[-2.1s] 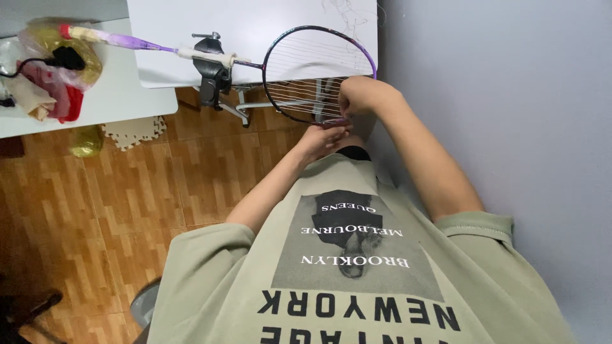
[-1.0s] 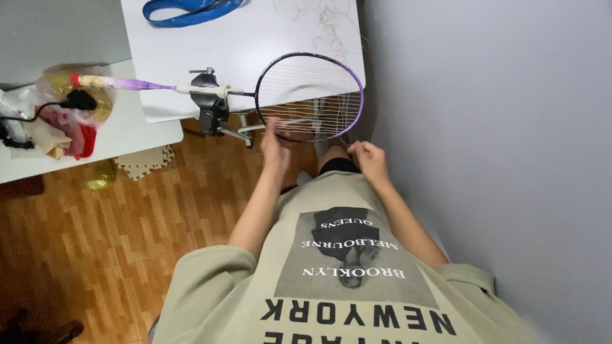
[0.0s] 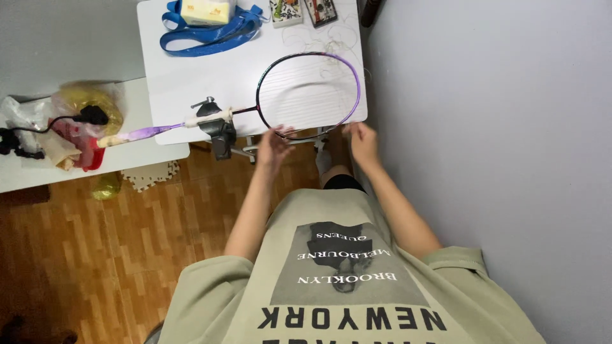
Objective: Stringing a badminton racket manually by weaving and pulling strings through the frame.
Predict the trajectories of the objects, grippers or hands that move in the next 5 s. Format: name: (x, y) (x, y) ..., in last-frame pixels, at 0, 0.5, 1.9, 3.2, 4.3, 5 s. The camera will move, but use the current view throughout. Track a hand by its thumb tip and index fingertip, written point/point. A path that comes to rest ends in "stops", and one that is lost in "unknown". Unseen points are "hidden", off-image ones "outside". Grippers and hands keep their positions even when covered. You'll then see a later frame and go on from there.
purple and black badminton racket: (279, 102) (276, 101) (275, 118) stops
thin white racket string: (342, 129) (355, 161) (341, 140) (351, 153) (349, 176) (366, 170)
left hand: (272, 127)/(283, 125) (319, 129)/(329, 126) (253, 159)/(261, 158) (325, 115)/(332, 106) (300, 16)/(305, 14) (371, 161)/(366, 152)
right hand: (353, 125)/(347, 133) (376, 203)/(376, 204) (350, 138)/(342, 143) (356, 156)/(357, 168) (359, 184)/(356, 193) (364, 229)/(373, 233)

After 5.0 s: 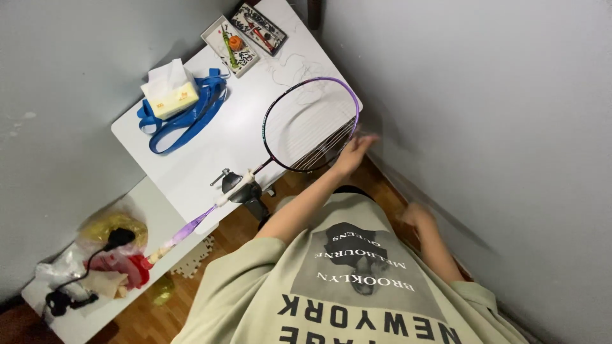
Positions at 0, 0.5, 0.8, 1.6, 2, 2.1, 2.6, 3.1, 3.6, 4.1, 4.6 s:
thin white racket string: (375, 158) (341, 159) (357, 164) (351, 161) (338, 159) (330, 160) (354, 157) (357, 160) (332, 166) (348, 151) (343, 145)
left hand: (374, 146)/(367, 139) (327, 209)/(325, 209) (348, 169)/(339, 146) (335, 168)/(332, 162) (335, 192)/(333, 192) (322, 200)/(318, 199) (349, 172)/(351, 171) (342, 157)/(337, 136) (323, 210)/(316, 206) (337, 163)/(340, 164) (338, 161)/(337, 141)
right hand: (398, 215)/(409, 216) (354, 137)/(349, 145) (379, 192)/(381, 194) (369, 180)/(374, 188) (360, 174)/(359, 161) (345, 149)/(337, 146) (376, 195)/(380, 189) (371, 180)/(370, 184) (340, 146)/(335, 154) (362, 167)/(362, 168) (347, 149)/(351, 162)

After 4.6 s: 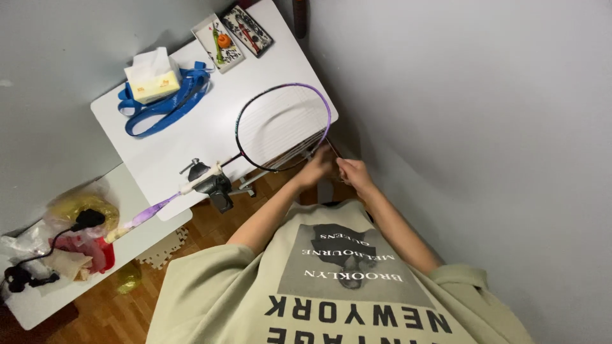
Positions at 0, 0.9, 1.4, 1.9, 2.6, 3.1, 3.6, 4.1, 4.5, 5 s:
thin white racket string: (335, 155) (339, 156) (319, 143) (322, 139) (321, 133) (310, 127) (307, 108) stops
left hand: (328, 169)/(329, 149) (327, 148)/(334, 148) (314, 143)/(322, 143) (321, 169)/(313, 168) (317, 131)/(314, 135) (308, 128)/(306, 129) (279, 109)/(282, 104) stops
right hand: (338, 159)/(341, 172) (346, 143)/(344, 142) (326, 136)/(324, 136) (326, 135)/(323, 134) (324, 135)/(321, 134) (314, 131)/(313, 129) (306, 109)/(309, 108) (310, 110)/(312, 109) stops

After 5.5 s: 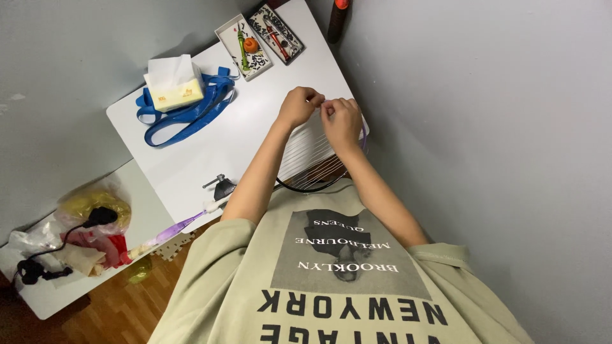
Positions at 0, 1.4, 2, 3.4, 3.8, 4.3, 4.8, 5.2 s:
thin white racket string: (322, 102) (230, 104) (242, 182) (229, 143) (243, 123) (240, 123) (230, 138) (257, 121)
left hand: (320, 95)/(320, 98) (101, 151)/(93, 142) (284, 124)/(299, 131) (190, 140)/(190, 135) (143, 137)/(149, 128) (257, 142)/(264, 139) (184, 136)/(184, 129) (243, 107)/(251, 107)
right hand: (323, 107)/(326, 109) (327, 72)/(334, 76) (218, 144)/(228, 173) (264, 154)/(254, 154) (308, 113)/(301, 99) (249, 195)/(246, 193) (275, 147)/(263, 139) (277, 132)/(281, 124)

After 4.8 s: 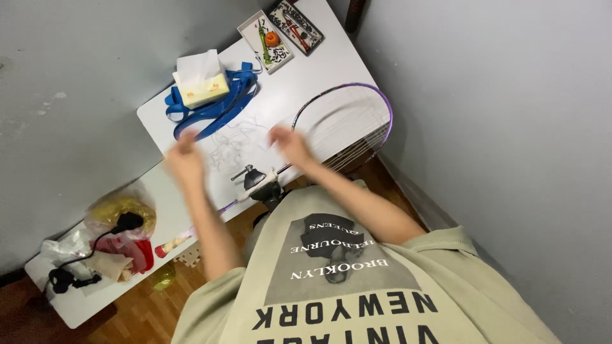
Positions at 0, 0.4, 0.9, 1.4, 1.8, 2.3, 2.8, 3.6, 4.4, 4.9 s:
thin white racket string: (237, 141) (261, 124) (230, 138) (238, 130) (240, 127) (241, 125) (246, 126) (289, 107) (278, 100) (279, 98)
left hand: (193, 142)/(193, 136) (247, 111)/(255, 110) (280, 69)/(279, 38) (313, 84)/(322, 84) (314, 87)/(326, 85) (328, 89)/(331, 92) (326, 99)/(329, 89) (310, 129)/(312, 128) (332, 156)/(336, 145) (334, 157)/(333, 141)
right hand: (282, 148)/(270, 141) (282, 133)/(286, 125) (337, 51)/(333, 61) (334, 59)/(330, 70) (331, 61)/(327, 71) (332, 61)/(328, 71) (332, 60)/(328, 70) (319, 122)/(319, 118) (329, 134)/(328, 132) (332, 134)/(330, 134)

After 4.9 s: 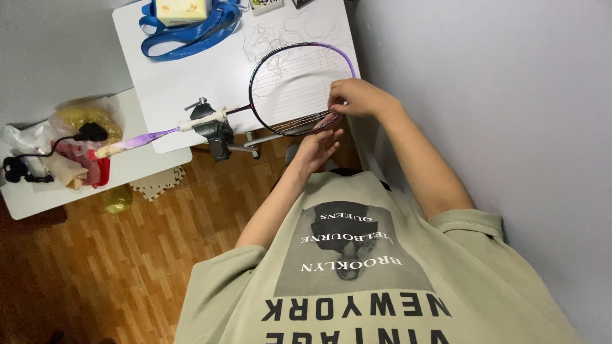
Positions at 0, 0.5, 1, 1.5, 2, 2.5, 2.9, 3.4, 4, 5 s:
thin white racket string: (285, 53) (287, 52) (287, 53) (320, 149) (343, 145) (355, 144) (364, 151) (334, 142) (340, 137) (323, 148)
left hand: (330, 132)/(333, 114) (331, 129)/(333, 115) (321, 136)/(322, 140) (141, 98)/(146, 104) (173, 62)/(177, 58) (337, 164)/(350, 164) (334, 157)/(349, 159) (320, 173)/(319, 173) (337, 142)/(344, 143) (306, 191)/(311, 186)
right hand: (336, 108)/(333, 107) (336, 111)/(334, 109) (337, 133)/(327, 130) (373, 162)/(369, 166) (383, 185)/(385, 193) (369, 126)/(366, 125) (393, 186)/(390, 184) (349, 156)/(354, 156) (365, 198)/(374, 203) (335, 135)/(327, 137)

